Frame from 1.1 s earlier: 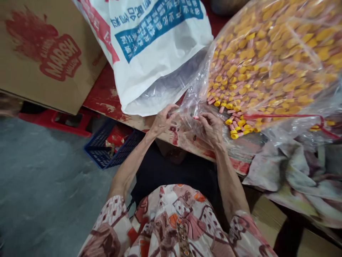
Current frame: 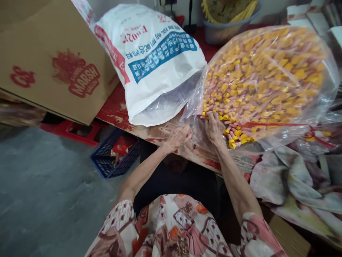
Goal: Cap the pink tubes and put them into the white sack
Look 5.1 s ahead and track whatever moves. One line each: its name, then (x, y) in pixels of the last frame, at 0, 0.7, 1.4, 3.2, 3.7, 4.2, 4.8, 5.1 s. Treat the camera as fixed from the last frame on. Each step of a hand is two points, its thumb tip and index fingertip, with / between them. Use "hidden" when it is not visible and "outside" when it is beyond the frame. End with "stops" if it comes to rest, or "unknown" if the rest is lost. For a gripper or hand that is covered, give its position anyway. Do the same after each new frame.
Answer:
pink tube with yellow cap: (184, 133) (179, 140) hidden hidden hidden hidden hidden hidden
pink tube with yellow cap: (203, 116) (195, 126) (195, 125) hidden hidden (180, 156) hidden hidden
pink tube with yellow cap: hidden hidden hidden (206, 123) (204, 127) (201, 127) (201, 123) (194, 127)
left hand: (187, 135)/(188, 134) (179, 136)/(178, 139) (167, 109)/(167, 105) (193, 134)/(197, 135) (188, 145)/(195, 143) (180, 158)/(178, 154) (173, 108)/(173, 104) (171, 109)/(172, 106)
right hand: (207, 119)/(204, 117) (196, 126)/(193, 126) (198, 125)/(194, 125) (202, 122)/(202, 124) (199, 128)/(202, 129) (197, 129)/(201, 127) (195, 125)/(200, 126) (189, 128)/(193, 130)

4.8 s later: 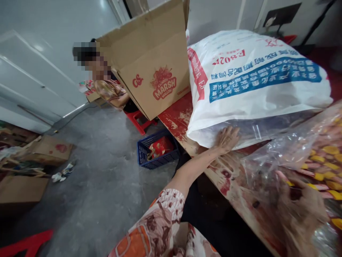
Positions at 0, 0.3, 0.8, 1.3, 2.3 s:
pink tube with yellow cap: (284, 178) (270, 179) (261, 177) (260, 178) (226, 171)
left hand: (237, 137)/(239, 132) (234, 137)/(237, 134) (229, 141)/(225, 145) (249, 178)/(247, 179) (222, 157)/(229, 156)
right hand: (273, 177)/(278, 181) (262, 177)/(263, 179) (267, 177)/(259, 176) (259, 181)/(257, 175) (261, 171)/(256, 170)

